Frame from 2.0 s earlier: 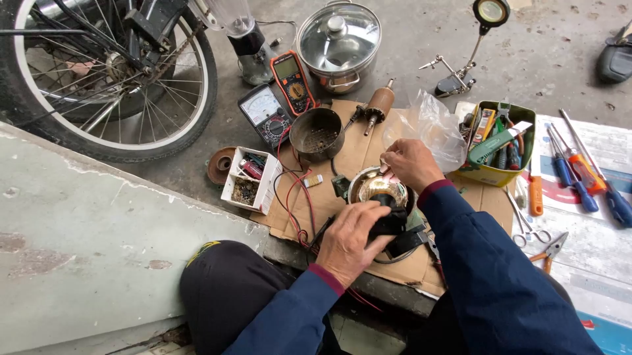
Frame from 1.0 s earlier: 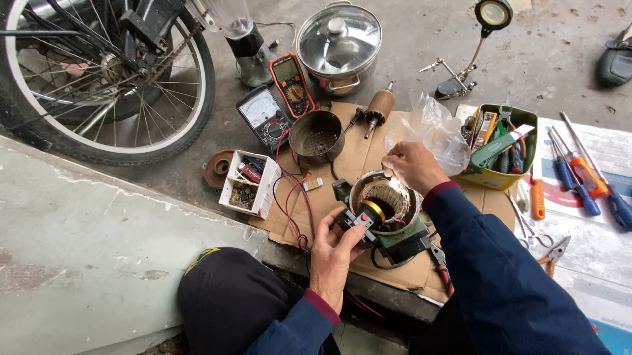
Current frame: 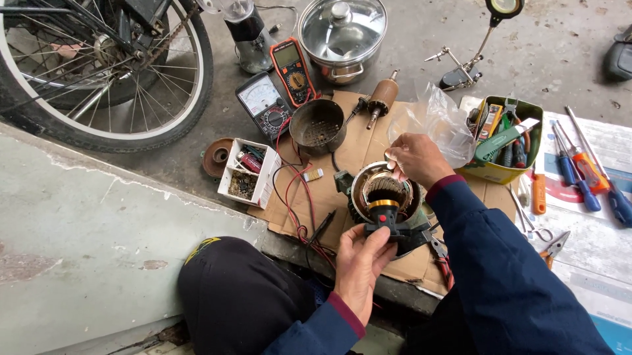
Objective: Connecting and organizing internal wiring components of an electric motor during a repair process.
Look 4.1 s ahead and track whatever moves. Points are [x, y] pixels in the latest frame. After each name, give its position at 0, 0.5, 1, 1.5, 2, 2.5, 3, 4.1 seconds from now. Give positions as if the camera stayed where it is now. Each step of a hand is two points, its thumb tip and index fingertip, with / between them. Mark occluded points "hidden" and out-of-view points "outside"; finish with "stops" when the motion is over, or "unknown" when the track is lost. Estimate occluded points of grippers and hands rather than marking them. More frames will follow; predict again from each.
black headlamp with orange ring: [382, 219] [383, 221] [393, 223] [395, 223] [396, 225] [397, 228] [401, 227] [395, 223]
thin white binding string: [392, 166] [391, 166] [391, 165] [389, 162] [388, 162] [389, 165] [392, 161] [383, 152]
left hand: [382, 235]/[370, 227] [373, 228]/[369, 228] [394, 232]/[383, 228] [398, 234]/[386, 229] [391, 234]/[386, 238] [389, 237]/[381, 239] [395, 242]/[372, 234] [373, 162]/[378, 146]

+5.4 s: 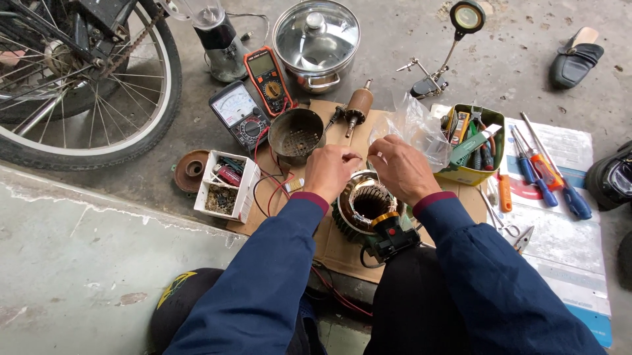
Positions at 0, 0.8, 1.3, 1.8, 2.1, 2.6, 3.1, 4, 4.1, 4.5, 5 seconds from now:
right hand: [373, 160]/[373, 159] [379, 156]/[376, 156] [388, 164]/[387, 164] [383, 177]/[386, 173] [385, 178]/[387, 176] [384, 180]/[387, 176] stops

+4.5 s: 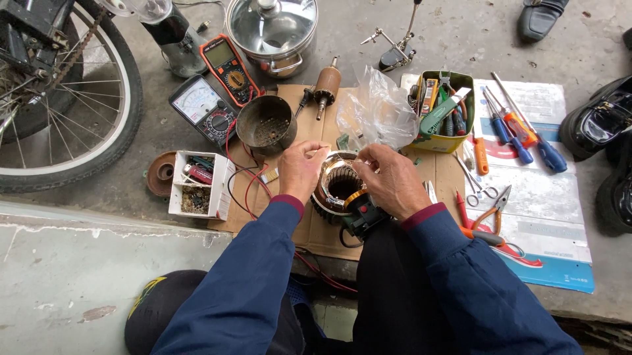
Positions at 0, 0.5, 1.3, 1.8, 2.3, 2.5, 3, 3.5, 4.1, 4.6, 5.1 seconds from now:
metal tweezers: hidden hidden [427, 204] [427, 204] [427, 204] [429, 201] [453, 211] [384, 189] [343, 179] [335, 175] [332, 171]
right hand: [355, 169]/[361, 163] [356, 169]/[361, 164] [481, 188]/[478, 174] [431, 232]/[432, 227] [427, 209]/[433, 205] [429, 216]/[436, 211] [444, 220]/[449, 215] [390, 179]/[396, 166] [355, 177]/[357, 167] [355, 175]/[352, 164] [355, 174]/[350, 164]

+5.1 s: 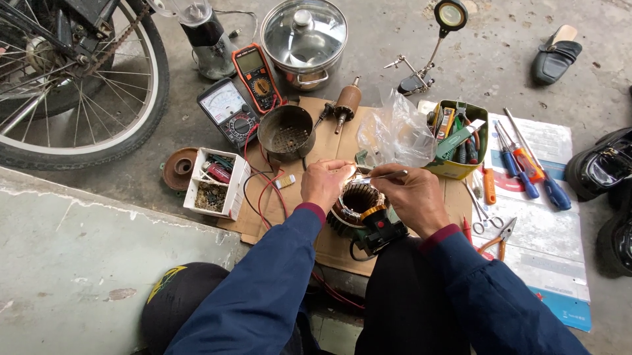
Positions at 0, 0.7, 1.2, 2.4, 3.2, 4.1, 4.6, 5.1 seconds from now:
metal tweezers: [381, 177] [382, 173] [389, 179] [402, 174] [364, 172] [396, 159] [417, 169] [376, 173]
left hand: [353, 170]/[350, 166] [352, 172]/[350, 169] [351, 172]/[351, 170] [353, 181]/[352, 178] [346, 179]/[346, 172] [356, 182]/[357, 188] [358, 179]/[356, 179] [332, 196]/[327, 188]
right hand: [374, 186]/[370, 176] [374, 184]/[369, 174] [381, 185]/[381, 177] [401, 174]/[406, 166] [373, 185]/[375, 180] [397, 163]/[389, 173] [435, 145]/[421, 163] [394, 174]/[402, 163]

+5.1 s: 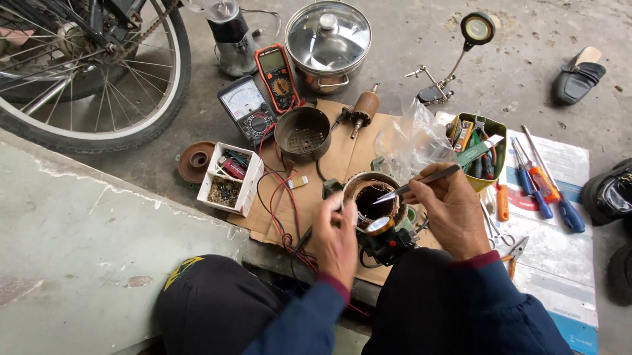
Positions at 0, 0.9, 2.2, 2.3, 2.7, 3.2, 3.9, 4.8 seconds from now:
metal tweezers: [417, 183] [393, 181] [399, 180] [404, 180] [411, 178] [422, 166] [393, 181] [383, 170]
thin white binding string: hidden hidden hidden [353, 203] [368, 197] [371, 203] [367, 194] [368, 197]
left hand: [350, 202]/[343, 193] [391, 225]/[383, 224] [344, 213]/[338, 207] [354, 208]/[350, 201] [370, 199]/[369, 197] [368, 202]/[371, 203] [365, 191]/[365, 193] [367, 201]/[366, 200]
right hand: [415, 184]/[423, 173] [392, 188]/[391, 181] [395, 184]/[397, 176] [403, 180]/[406, 174] [411, 175]/[416, 169] [415, 168]/[405, 164] [388, 190]/[390, 180] [388, 181]/[391, 175]

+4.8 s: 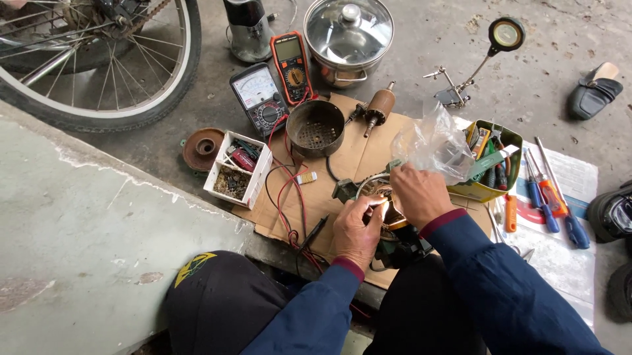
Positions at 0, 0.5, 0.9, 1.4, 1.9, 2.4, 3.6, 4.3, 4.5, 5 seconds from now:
metal tweezers: [397, 174] [395, 172] [416, 167] [400, 181] [417, 175] [423, 205] [488, 204] [412, 172] stops
thin white binding string: [382, 201] [383, 197] [388, 194] [386, 201] [380, 179] [371, 172] [368, 172] [380, 182] [378, 183] [376, 187]
left hand: [384, 207]/[383, 205] [380, 204]/[378, 202] [381, 201]/[378, 201] [387, 206]/[383, 206] [379, 175]/[380, 178] [376, 171]/[374, 173] [370, 172]/[370, 171] [389, 184]/[389, 181] [388, 185]/[388, 180] [383, 188]/[381, 185]
right hand: [401, 186]/[404, 179] [401, 189]/[405, 185] [417, 173]/[422, 173] [397, 187]/[403, 185] [411, 183]/[405, 176] [409, 208]/[412, 203] [515, 164]/[481, 190] [395, 178]/[397, 173] [393, 179]/[396, 175] [395, 178]/[393, 180]

